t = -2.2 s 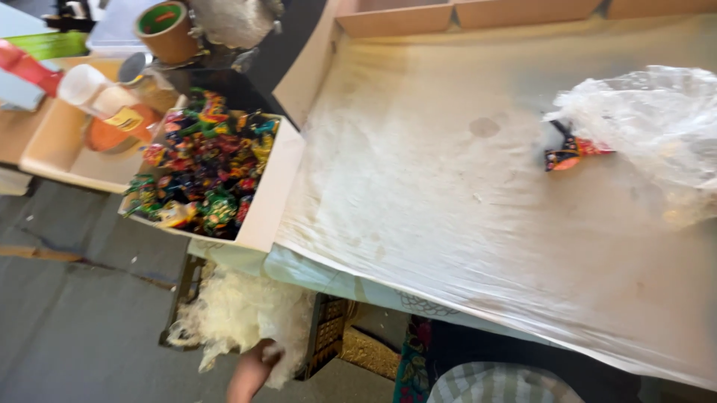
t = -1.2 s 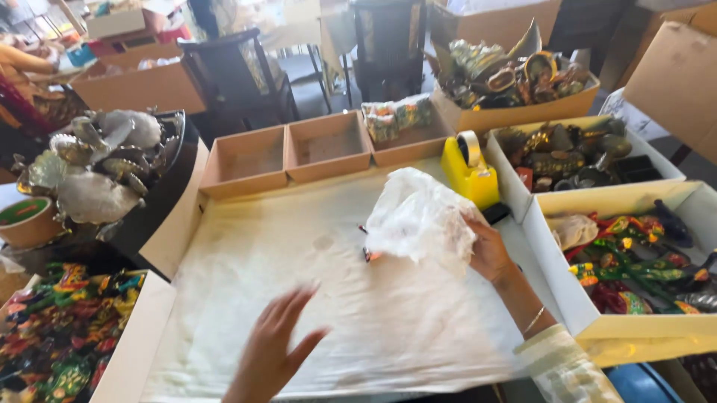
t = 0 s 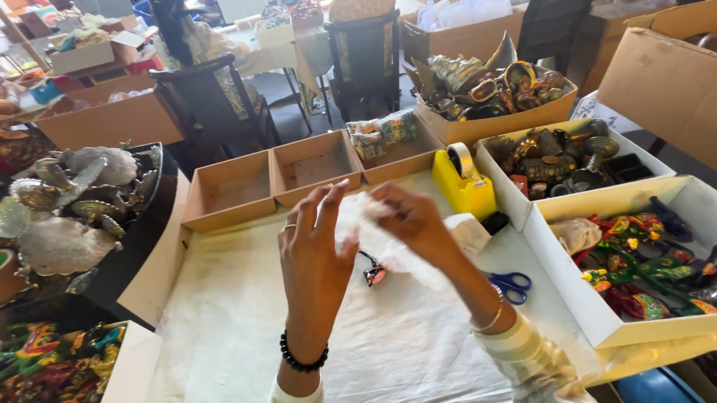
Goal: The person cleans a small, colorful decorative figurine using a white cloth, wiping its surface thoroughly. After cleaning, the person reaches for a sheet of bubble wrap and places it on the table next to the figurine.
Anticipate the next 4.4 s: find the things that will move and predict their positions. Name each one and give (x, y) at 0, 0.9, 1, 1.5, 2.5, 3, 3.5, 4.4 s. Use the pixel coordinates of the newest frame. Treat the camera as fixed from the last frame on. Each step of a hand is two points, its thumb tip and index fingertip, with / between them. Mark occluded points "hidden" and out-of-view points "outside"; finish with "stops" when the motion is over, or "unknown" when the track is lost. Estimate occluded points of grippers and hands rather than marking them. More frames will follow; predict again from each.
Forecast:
long clear bubble wrap sheet: (387, 241) (277, 218) (210, 231) (275, 272) (368, 248) (357, 238) (334, 168) (127, 258)
left hand: (357, 235)/(337, 185) (162, 260)/(158, 271) (97, 280)/(105, 284) (402, 308)/(414, 292) (336, 255)/(288, 197) (266, 234)/(268, 223) (188, 257)/(180, 248) (193, 308)/(212, 275)
right hand: (381, 214)/(378, 198) (492, 151)/(495, 150) (533, 132)/(535, 137) (391, 199)/(346, 208) (433, 248)/(425, 236) (422, 188)/(418, 182) (442, 171)/(469, 118) (447, 179)/(442, 165)

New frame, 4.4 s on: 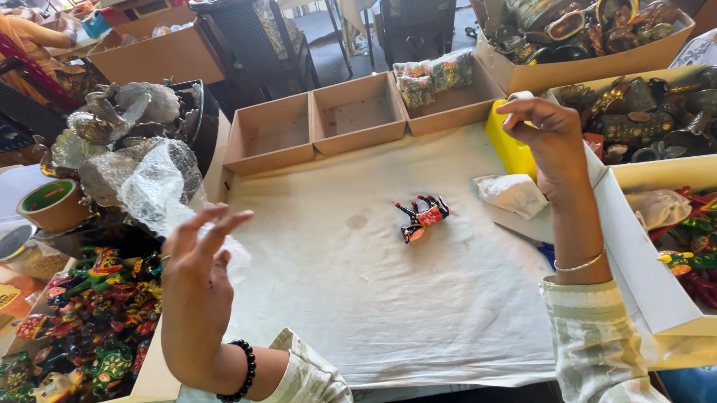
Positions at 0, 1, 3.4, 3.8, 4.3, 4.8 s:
long clear bubble wrap sheet: (168, 196) (196, 198) (210, 237) stops
smaller clear bubble wrap sheet: hidden hidden (274, 221) (409, 208) (380, 195) (416, 210)
left hand: (230, 249)/(248, 218) (287, 219)/(286, 220) (267, 224)/(264, 197) (414, 235)/(363, 138) (328, 191)/(317, 181) (398, 197)/(391, 162)
right hand: (504, 130)/(500, 113) (512, 133)/(507, 113) (394, 264)/(389, 147) (427, 186)/(416, 170) (435, 165)/(428, 147) (423, 183)/(414, 153)

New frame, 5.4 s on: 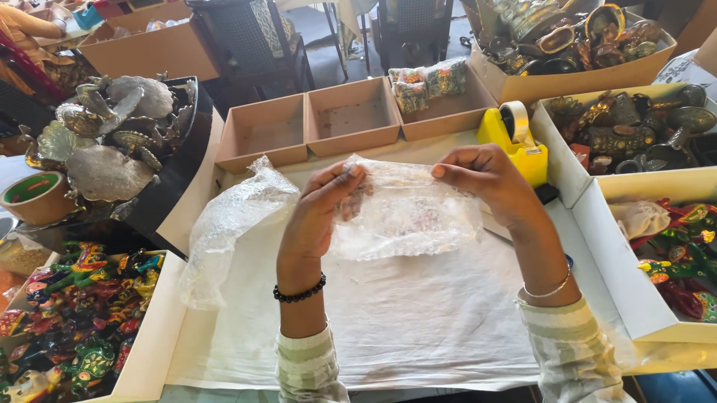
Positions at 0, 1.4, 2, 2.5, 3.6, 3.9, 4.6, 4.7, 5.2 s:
smaller clear bubble wrap sheet: (406, 210) (392, 190) (382, 194) (386, 244) (371, 185) (368, 187) (378, 239) (367, 251) (351, 259)
left hand: (352, 169)/(365, 178) (318, 171)/(296, 194) (291, 155)/(272, 156) (373, 220)/(382, 220) (294, 163)/(302, 163) (279, 167)/(292, 174) (285, 186)/(314, 175) (295, 197)/(316, 187) (285, 210)/(263, 202)
right hand: (446, 173)/(450, 184) (461, 158)/(458, 149) (454, 159)/(454, 151) (428, 253)/(412, 208) (454, 151)/(454, 141) (455, 147)/(457, 136) (450, 175)/(443, 186) (428, 179)/(422, 187) (398, 194)/(398, 187)

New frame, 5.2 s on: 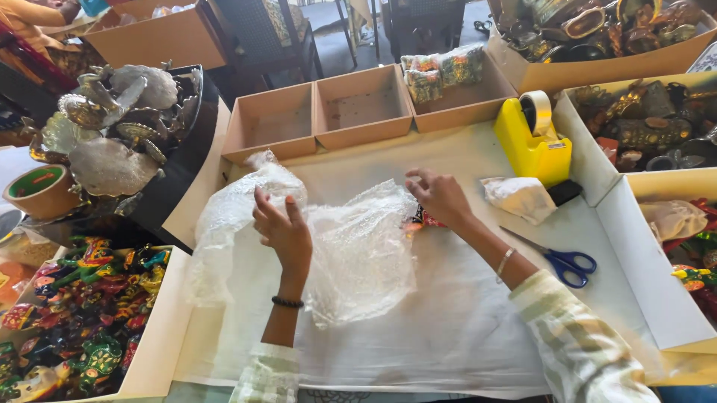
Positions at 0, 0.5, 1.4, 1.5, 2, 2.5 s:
smaller clear bubble wrap sheet: (358, 252) (339, 247) (356, 251) (360, 251) (376, 252) (413, 260)
small black and red animal figurine: (423, 221) (423, 221) (423, 221) (423, 221) (423, 221) (468, 180)
left hand: (293, 200)/(270, 192) (390, 264)/(390, 233) (415, 255)/(416, 241) (434, 271)/(427, 250) (428, 267)/(434, 265) (451, 284)/(447, 249)
right hand: (408, 186)/(408, 179) (418, 271)/(399, 259) (439, 269)/(432, 267) (441, 265)/(435, 261) (464, 241)/(458, 241) (472, 201)/(471, 172)

